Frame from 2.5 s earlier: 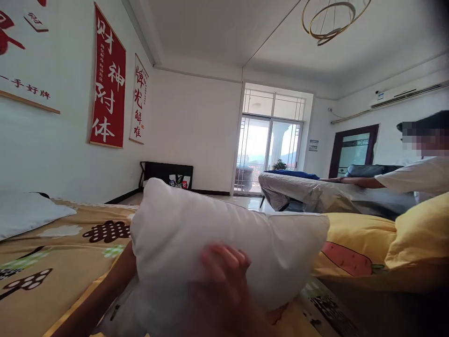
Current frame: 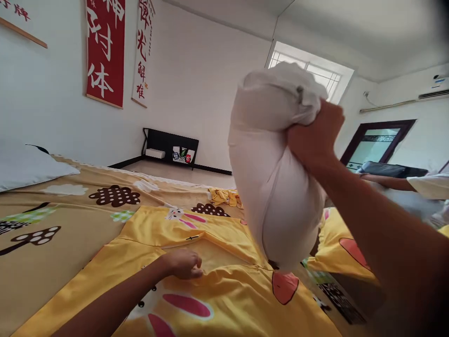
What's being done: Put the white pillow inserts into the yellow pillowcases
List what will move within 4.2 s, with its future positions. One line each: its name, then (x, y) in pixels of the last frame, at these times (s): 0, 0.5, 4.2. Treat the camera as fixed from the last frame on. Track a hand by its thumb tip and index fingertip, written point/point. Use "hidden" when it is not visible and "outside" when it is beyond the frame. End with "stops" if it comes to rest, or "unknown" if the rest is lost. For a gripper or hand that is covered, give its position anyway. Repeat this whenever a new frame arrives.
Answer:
white pillow insert: (274, 164) hidden (270, 251)
yellow rabbit-print pillowcase: (203, 281) (161, 265) (182, 287)
left hand: (201, 277)/(201, 276) (179, 279)/(164, 273) (174, 270)/(178, 266)

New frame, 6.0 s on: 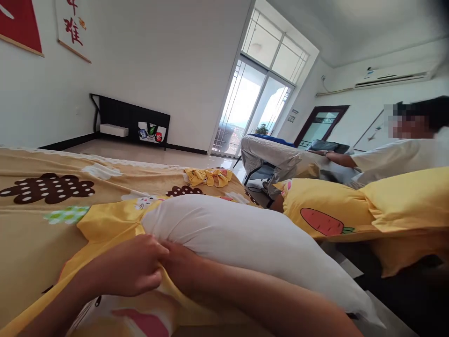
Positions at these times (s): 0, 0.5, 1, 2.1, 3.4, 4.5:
white pillow insert: hidden (262, 246) (273, 251) (229, 266) (262, 226) (267, 249)
yellow rabbit-print pillowcase: (133, 286) (123, 254) (159, 319) (87, 319) (139, 185) (97, 215)
left hand: (149, 273)/(146, 280) (176, 295)/(176, 300) (172, 291)/(153, 294) (138, 221)/(140, 215) (162, 195)/(170, 189) (230, 205)/(228, 208)

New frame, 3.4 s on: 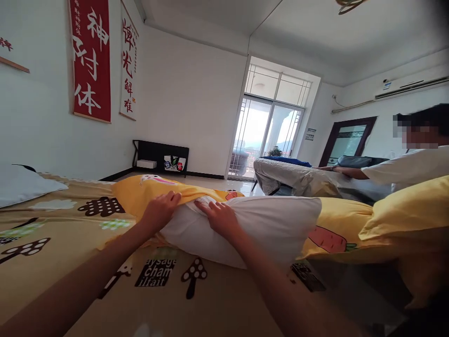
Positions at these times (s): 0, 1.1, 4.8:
white pillow insert: (242, 229) (241, 245) (244, 231)
yellow rabbit-print pillowcase: (158, 197) (136, 210) (185, 210)
left hand: (170, 203)/(176, 200) (214, 210)/(214, 213) unknown
right hand: (207, 211)/(194, 200) (220, 206)/(219, 213) (238, 182)/(243, 190)

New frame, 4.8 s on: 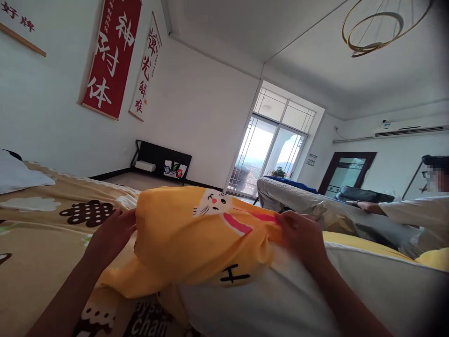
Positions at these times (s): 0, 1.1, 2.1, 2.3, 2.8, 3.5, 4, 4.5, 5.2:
white pillow insert: (288, 290) (316, 308) (306, 312) (299, 310) (283, 295) (289, 298) (294, 286) (271, 269) (269, 270)
yellow rabbit-print pillowcase: (200, 239) (208, 248) (200, 249) (198, 247) (195, 238) (197, 245) (200, 242) (195, 237) (194, 234)
right hand: (275, 214)/(279, 225) (295, 249)/(300, 262) (287, 247)/(287, 257) (284, 243)/(283, 252) (278, 236)/(280, 247) (281, 238)/(277, 244) (273, 229)/(278, 240) (244, 222)/(243, 229) (264, 241)/(255, 228)

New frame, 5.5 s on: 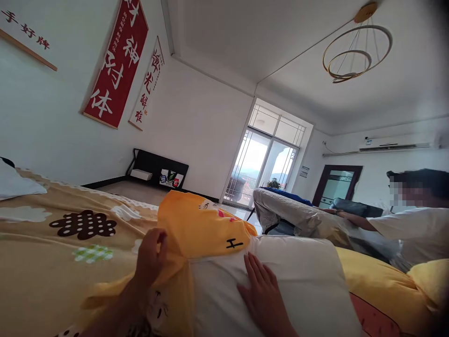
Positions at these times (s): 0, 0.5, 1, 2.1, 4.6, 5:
white pillow insert: (260, 276) (257, 289) (260, 287) (246, 300) (239, 323) (226, 317)
yellow rabbit-print pillowcase: (189, 239) (170, 264) (173, 259) (166, 259) (153, 268) (149, 257)
left hand: (167, 243)/(168, 245) (201, 284)/(207, 273) (194, 296)/(194, 300) (206, 291)/(196, 303) (158, 291)/(158, 301) (176, 313)/outside
right hand: (240, 281)/(241, 256) (227, 314)/(223, 276) (231, 296)/(221, 281) (193, 272)/(191, 279) (203, 326)/(187, 284) (176, 283)/(173, 284)

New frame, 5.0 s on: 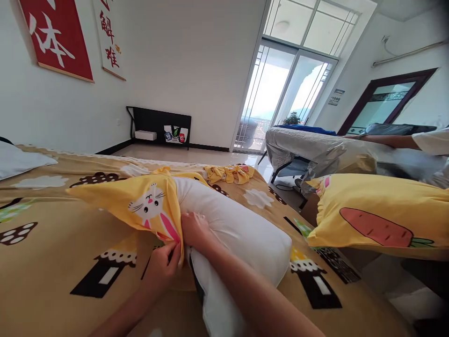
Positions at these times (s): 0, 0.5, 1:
white pillow insert: (232, 239) (222, 241) (216, 248)
yellow rabbit-print pillowcase: (146, 204) (127, 208) (127, 216)
left hand: (182, 242)/(175, 258) (171, 227)/(164, 230) (155, 250)/(155, 246)
right hand: (182, 220)/(181, 221) (187, 251)/(178, 227) (247, 219)/(252, 218)

